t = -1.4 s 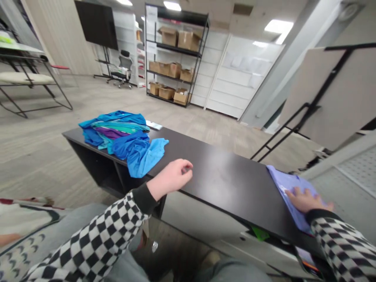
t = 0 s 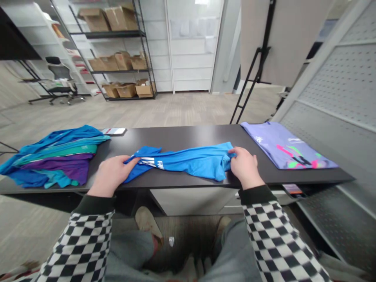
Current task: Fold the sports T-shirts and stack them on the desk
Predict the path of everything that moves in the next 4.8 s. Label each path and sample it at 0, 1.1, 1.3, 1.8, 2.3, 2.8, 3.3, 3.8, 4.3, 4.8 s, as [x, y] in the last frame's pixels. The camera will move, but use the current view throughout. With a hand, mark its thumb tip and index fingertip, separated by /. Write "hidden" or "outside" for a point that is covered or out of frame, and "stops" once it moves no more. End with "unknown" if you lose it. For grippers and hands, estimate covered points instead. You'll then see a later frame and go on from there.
blue sports T-shirt with white and yellow lettering: [179, 161] [176, 165] [178, 168] [183, 167] [179, 177] [190, 171] [184, 172] [182, 167] [190, 170] [191, 166]
left hand: [137, 158]/[131, 164] [148, 160]/[148, 158] [142, 176]/[139, 163] [121, 169]/[123, 165] [138, 158]/[144, 155] [170, 179]/[171, 166] [146, 157]/[146, 163] unknown
right hand: [234, 157]/[226, 154] [226, 164]/[223, 163] [243, 159]/[238, 154] [211, 171]/[208, 166] [199, 174]/[197, 170] [181, 191]/[182, 176] [195, 177]/[195, 171] [205, 167]/[204, 159] [202, 171]/[196, 165] [236, 159]/[232, 157]

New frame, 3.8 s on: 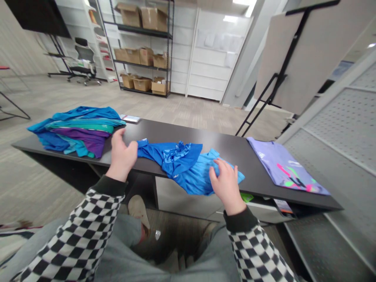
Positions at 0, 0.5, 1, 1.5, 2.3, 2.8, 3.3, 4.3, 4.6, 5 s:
blue sports T-shirt with white and yellow lettering: [187, 164] [194, 168] [195, 166] [191, 168] [201, 219] [198, 242] [195, 161] [193, 161] [189, 162] [189, 162]
right hand: [209, 167]/[209, 161] [206, 171]/[200, 165] [238, 168]/[235, 165] [216, 160]/[222, 161] [262, 222]/[260, 218] [289, 194]/[281, 195] [240, 127]/[241, 127] [235, 142]/[235, 137] [264, 211]/[260, 209] [276, 203]/[280, 204]

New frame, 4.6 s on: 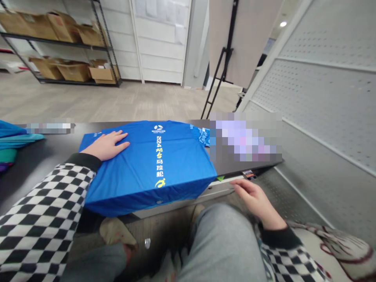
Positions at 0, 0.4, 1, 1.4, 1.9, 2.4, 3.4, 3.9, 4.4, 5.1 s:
left hand: [128, 142]/[127, 134] [127, 143]/[126, 135] [125, 143]/[125, 135] [96, 143]/[99, 141] [82, 148]/[85, 145] [90, 151]/[95, 143] [90, 152]/[92, 146] [90, 151]/[92, 146] [68, 163]/[73, 153] [102, 205]/[113, 195]
right hand: [235, 187]/[232, 185] [242, 170]/[245, 170] [234, 196]/[227, 193] [201, 138]/[198, 137] [209, 140]/[209, 139] [206, 142]/[203, 139] [244, 178]/[247, 171] [253, 190]/[246, 181] [198, 197]/[200, 203] [195, 198]/[195, 201]

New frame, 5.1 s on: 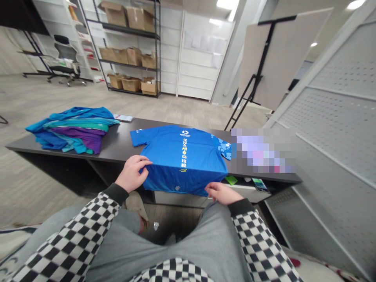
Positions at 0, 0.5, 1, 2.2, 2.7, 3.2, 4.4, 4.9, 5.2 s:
left hand: [146, 168]/[153, 164] [148, 184]/[157, 178] [149, 194]/[155, 188] unknown

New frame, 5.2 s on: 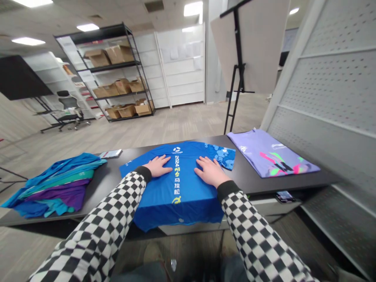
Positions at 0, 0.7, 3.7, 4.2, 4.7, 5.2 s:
left hand: [173, 169]/[170, 158] [146, 203]/[149, 191] [218, 165]/[207, 153] [209, 173]/[200, 157] [145, 191]/[139, 179] [146, 196]/[143, 183]
right hand: [195, 170]/[196, 162] [213, 184]/[211, 176] unknown

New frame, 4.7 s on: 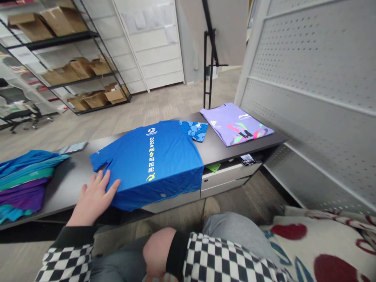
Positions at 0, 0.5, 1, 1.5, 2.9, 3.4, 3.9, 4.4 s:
left hand: [115, 179]/[108, 168] [116, 183]/[113, 171] [89, 185]/[103, 171] [140, 189]/[145, 187] [132, 189]/[136, 186] [116, 194]/[118, 190] [103, 193]/[101, 195] [100, 173]/[120, 163]
right hand: [144, 275]/[154, 271] [155, 258]/[161, 255] [142, 194]/[139, 193] [151, 185]/[154, 183] [176, 177]/[175, 174] [189, 171]/[192, 167] [198, 168]/[202, 159] [177, 146]/[172, 145]

